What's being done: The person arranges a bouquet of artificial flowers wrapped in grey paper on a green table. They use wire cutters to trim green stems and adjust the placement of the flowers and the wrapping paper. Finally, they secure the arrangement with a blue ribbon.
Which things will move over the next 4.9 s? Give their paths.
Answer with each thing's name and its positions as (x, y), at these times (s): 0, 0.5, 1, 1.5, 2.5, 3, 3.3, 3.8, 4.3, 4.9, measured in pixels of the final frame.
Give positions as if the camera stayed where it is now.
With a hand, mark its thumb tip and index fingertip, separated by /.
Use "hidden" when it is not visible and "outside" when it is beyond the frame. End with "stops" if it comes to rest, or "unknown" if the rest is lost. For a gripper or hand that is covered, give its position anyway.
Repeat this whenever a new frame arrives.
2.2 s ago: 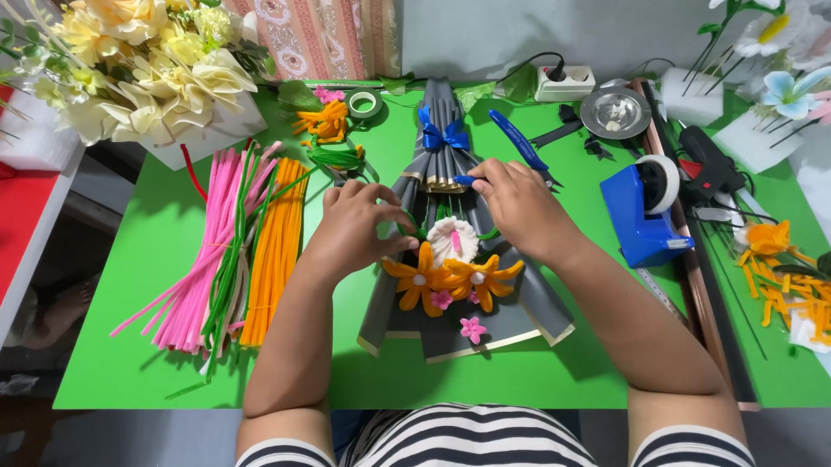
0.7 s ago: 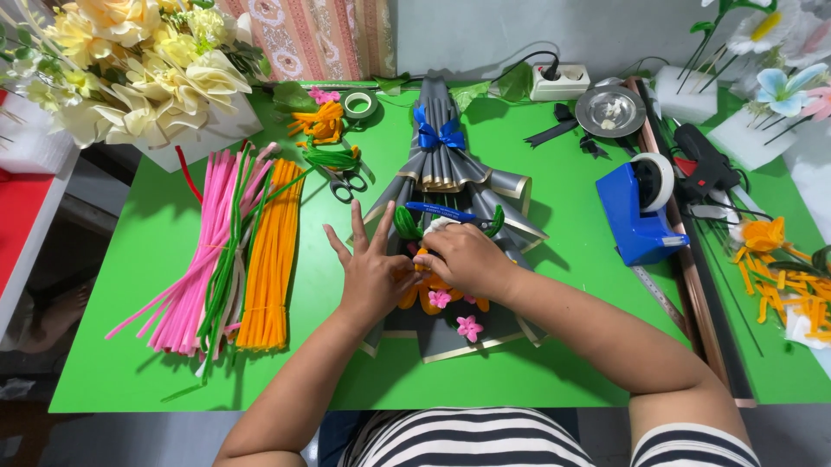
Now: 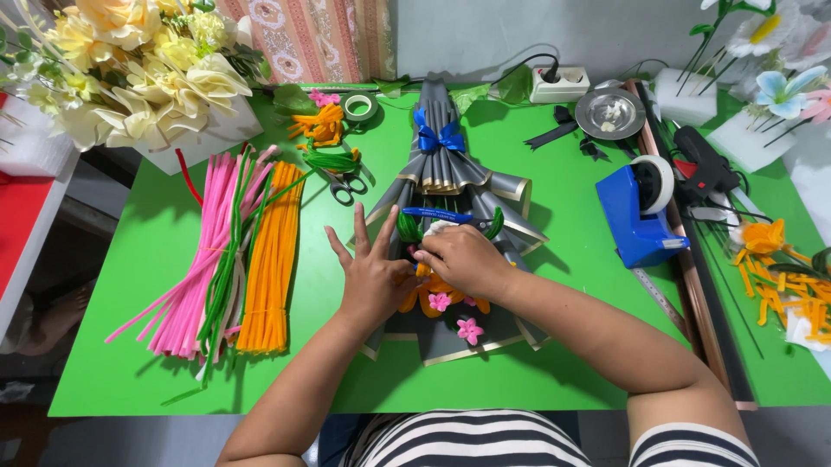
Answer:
blue-handled wire cutters: (452, 223) (465, 213) (467, 195) (523, 198) (687, 265) (684, 271) (674, 268) (661, 257) (598, 241) (564, 171)
left hand: (420, 277)/(413, 271) (426, 282)/(410, 260) (390, 280)/(392, 254) (392, 294)/(376, 226) (360, 230)/(343, 201) (363, 228)/(353, 208) (368, 230)/(356, 210) (374, 233)/(361, 209) (413, 270)/(413, 249) (451, 232)/(450, 212)
right hand: (415, 253)/(434, 261) (426, 237)/(436, 240) (443, 227)/(438, 220) (488, 237)/(484, 222) (629, 273)/(632, 259) (630, 285)/(629, 271) (620, 280)/(619, 267) (607, 274)/(605, 260) (544, 252)/(546, 234) (517, 194)/(520, 182)

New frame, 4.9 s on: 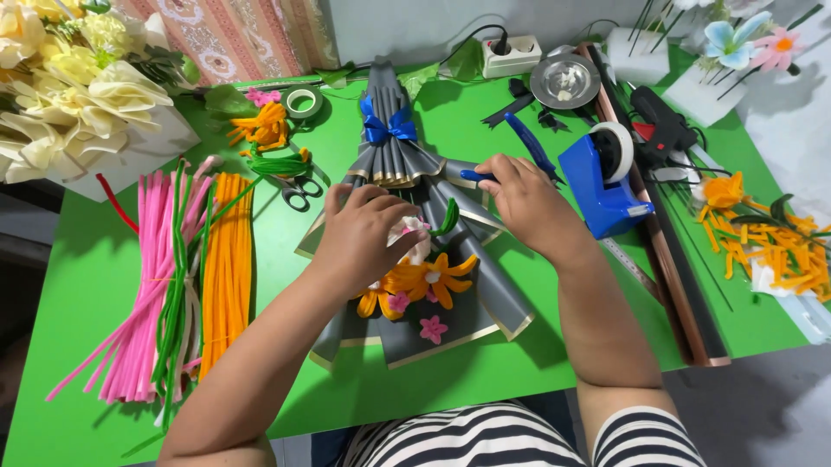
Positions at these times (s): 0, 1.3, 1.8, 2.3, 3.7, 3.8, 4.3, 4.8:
blue-handled wire cutters: (527, 156) (471, 186) (477, 198) (484, 181) (490, 172) (498, 171) (564, 138) (543, 173)
left hand: (417, 234)/(414, 213) (448, 235)/(431, 233) (445, 231)/(428, 226) (440, 232)/(432, 231) (445, 226)/(435, 224) (444, 232)/(436, 226) (340, 250)/(334, 222) (428, 262)/(431, 251)
right hand: (481, 186)/(483, 172) (446, 207)/(458, 217) (469, 220)/(460, 202) (459, 207)/(447, 187) (442, 214)/(464, 208) (444, 215)/(463, 201) (558, 147)/(562, 126) (513, 206)/(507, 190)

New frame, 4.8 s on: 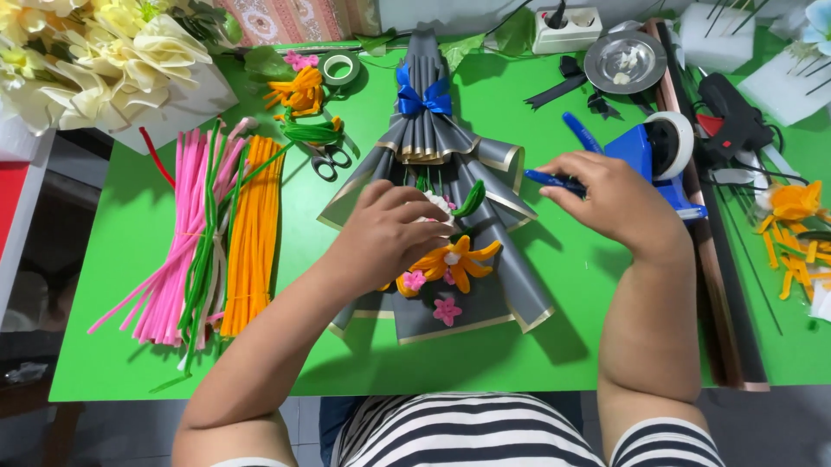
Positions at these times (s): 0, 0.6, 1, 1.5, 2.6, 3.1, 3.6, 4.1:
blue-handled wire cutters: (582, 158) (535, 193) (533, 194) (535, 192) (514, 184) (507, 181) (502, 185) (571, 170)
left hand: (447, 242)/(451, 230) (469, 250)/(445, 262) (454, 251)/(437, 246) (439, 237)/(431, 238) (440, 233)/(444, 229) (446, 236)/(449, 231) (450, 237)/(458, 232) (462, 236)/(460, 232)
right hand: (544, 192)/(540, 174) (488, 248)/(504, 193) (489, 247)/(504, 193) (489, 245)/(504, 193) (477, 231)/(480, 202) (467, 232)/(475, 215) (472, 241)/(481, 231) (518, 211)/(526, 199)

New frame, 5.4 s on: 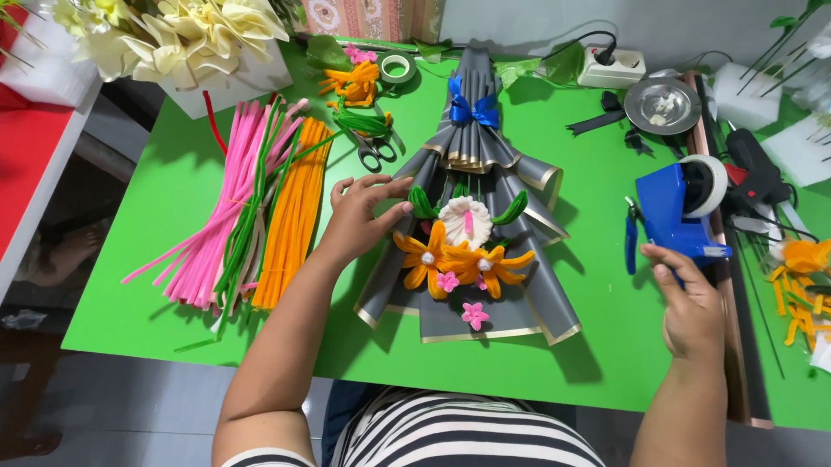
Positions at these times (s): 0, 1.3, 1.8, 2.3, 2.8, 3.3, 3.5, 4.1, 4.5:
blue-handled wire cutters: (632, 231) (591, 251) (642, 203) (533, 189) (534, 188) (532, 191) (532, 193) (532, 197) (537, 188)
flower bouquet wrapped in grey paper: (465, 211) (480, 203) (478, 200) (476, 189) stops
left hand: (409, 208)/(412, 184) (508, 219)/(509, 198) (509, 214)/(507, 213) (500, 198)/(502, 194) stops
right hand: (658, 267)/(650, 249) (588, 279)/(622, 247) (641, 212)/(636, 191) (527, 205)/(543, 166) (529, 203)/(543, 162) (527, 205)/(542, 172) (526, 206)/(543, 177) (526, 207)/(541, 186) (533, 203)/(544, 169)

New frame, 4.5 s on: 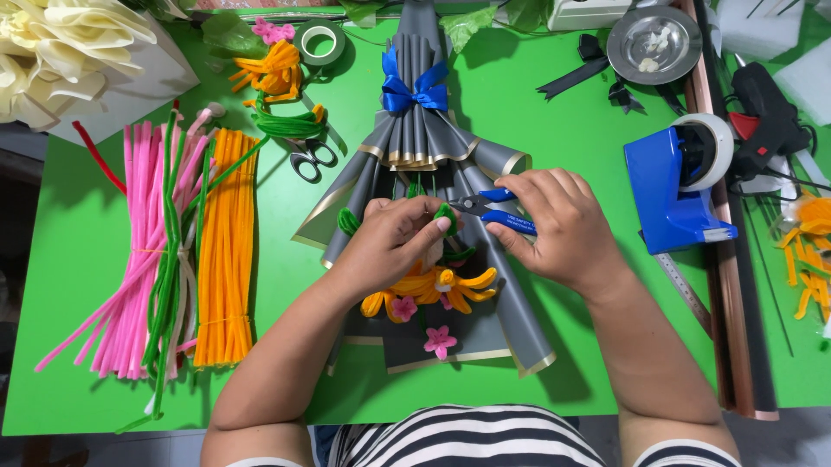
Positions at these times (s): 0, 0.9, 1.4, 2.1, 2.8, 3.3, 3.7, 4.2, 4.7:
left hand: (443, 221)/(453, 216) (447, 224)/(456, 219) (448, 226)/(456, 213) (443, 225)/(452, 215) (446, 225)/(455, 216) (445, 226)/(454, 216) (448, 227)/(457, 217) (452, 235)/(457, 218) (452, 237)/(455, 217)
right hand: (487, 228)/(497, 181) (489, 229)/(501, 193) (487, 231)/(492, 193) (484, 231)/(490, 182) (486, 232)/(497, 196) (483, 234)/(498, 201) (490, 229)/(501, 187) (492, 233)/(496, 191) (498, 236)/(492, 205)

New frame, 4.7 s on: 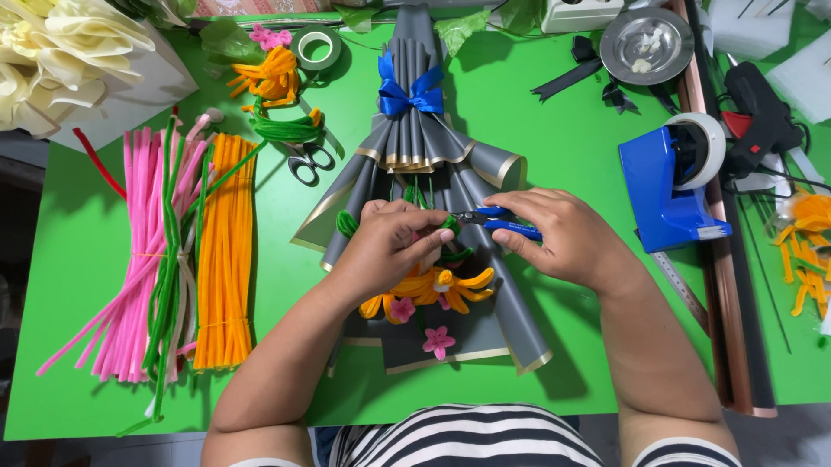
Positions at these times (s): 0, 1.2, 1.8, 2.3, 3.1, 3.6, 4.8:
blue-handled wire cutters: (496, 219) (498, 221) (503, 219) (503, 222) (510, 206) (555, 173) (552, 201)
left hand: (448, 236)/(451, 216) (450, 236)/(450, 214) (450, 237)/(455, 220) (448, 237)/(453, 217) (448, 235)/(453, 213) (444, 230)/(447, 205) (338, 231)/(337, 214)
right hand: (493, 234)/(487, 204) (495, 228)/(490, 211) (500, 229)/(496, 210) (500, 229)/(491, 214) (511, 215)/(502, 193) (556, 181)/(545, 160) (543, 211)/(564, 176)

